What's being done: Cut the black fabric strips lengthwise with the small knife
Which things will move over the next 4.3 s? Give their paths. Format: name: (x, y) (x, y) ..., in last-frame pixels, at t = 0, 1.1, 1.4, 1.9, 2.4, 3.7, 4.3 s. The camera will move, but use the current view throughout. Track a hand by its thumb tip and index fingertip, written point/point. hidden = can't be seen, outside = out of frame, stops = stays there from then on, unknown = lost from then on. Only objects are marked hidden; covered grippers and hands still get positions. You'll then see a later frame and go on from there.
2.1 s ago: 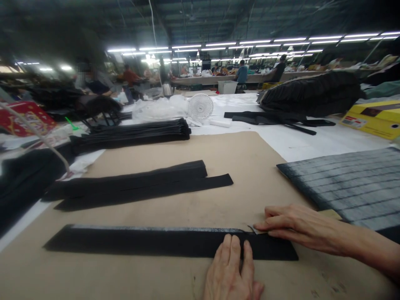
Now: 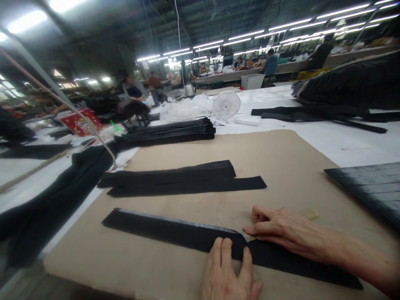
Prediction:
small knife with wooden handle: (284, 225) (242, 218) (233, 215) (220, 213) (207, 211) (174, 203) (168, 202)
black fabric strip with folded edge: (206, 239) (202, 239) (206, 241) (196, 240) (190, 238) (166, 233) (160, 231)
left hand: (254, 277)/(246, 248) (216, 261)/(211, 237) (206, 254)/(201, 233) (188, 252)/(188, 233) (170, 246)/(174, 229) (137, 231)/(145, 220) (124, 225)/(133, 217)
right hand: (257, 236)/(256, 242) (218, 229)/(217, 235) (209, 227)/(210, 233) (195, 223)/(195, 229) (185, 221)/(186, 227) (152, 214)/(153, 219) (144, 211)/(143, 216)

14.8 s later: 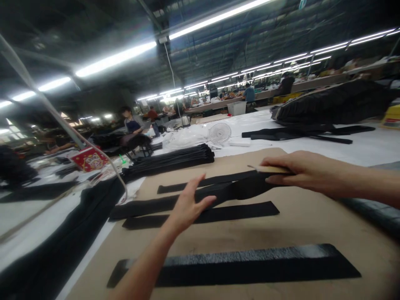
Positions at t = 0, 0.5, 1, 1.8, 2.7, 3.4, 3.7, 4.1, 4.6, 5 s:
small knife with wooden handle: (273, 169) (277, 212) (281, 253) (279, 252) (282, 255) (285, 251) (289, 248) (290, 251) (317, 253) (331, 251)
plain black fabric strip: (241, 188) (266, 225) (240, 269) (239, 268) (233, 268) (244, 268) (249, 266) (249, 266) (266, 265) (275, 264)
left hand: (210, 194)/(205, 174) (220, 231)/(213, 221) (198, 266)/(189, 262) (205, 271)/(190, 268) (203, 269)/(195, 270) outside/(239, 284) outside/(245, 273) (229, 296)/(250, 277) (259, 290)/(281, 277) (259, 287)/(282, 279)

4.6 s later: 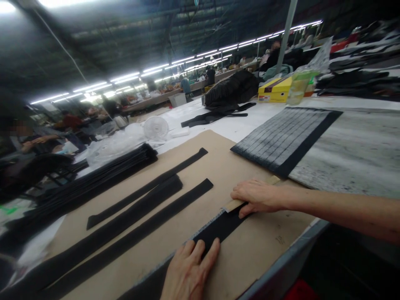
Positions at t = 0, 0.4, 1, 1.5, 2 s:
small knife with wooden handle: (236, 204) (243, 198) (242, 195) stops
plain black fabric strip: (208, 238) (214, 231) (216, 228) stops
left hand: (206, 263)/(218, 240) (206, 259)/(220, 240) (216, 254)/(227, 234) (220, 252)/(230, 229) (221, 252)/(232, 229)
right hand: (241, 216)/(242, 205) (243, 207)/(248, 202) (245, 209)/(248, 202) stops

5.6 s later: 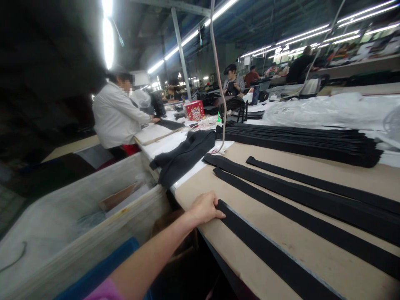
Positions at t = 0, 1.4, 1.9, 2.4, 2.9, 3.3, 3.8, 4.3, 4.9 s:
black fabric strip with gray edge: (281, 250) (281, 250) (281, 250) (281, 250) outside outside outside outside outside
plain black fabric strip: (275, 258) outside outside outside outside outside outside outside outside
left hand: (225, 218)/(217, 206) (226, 238)/(236, 225) outside unknown

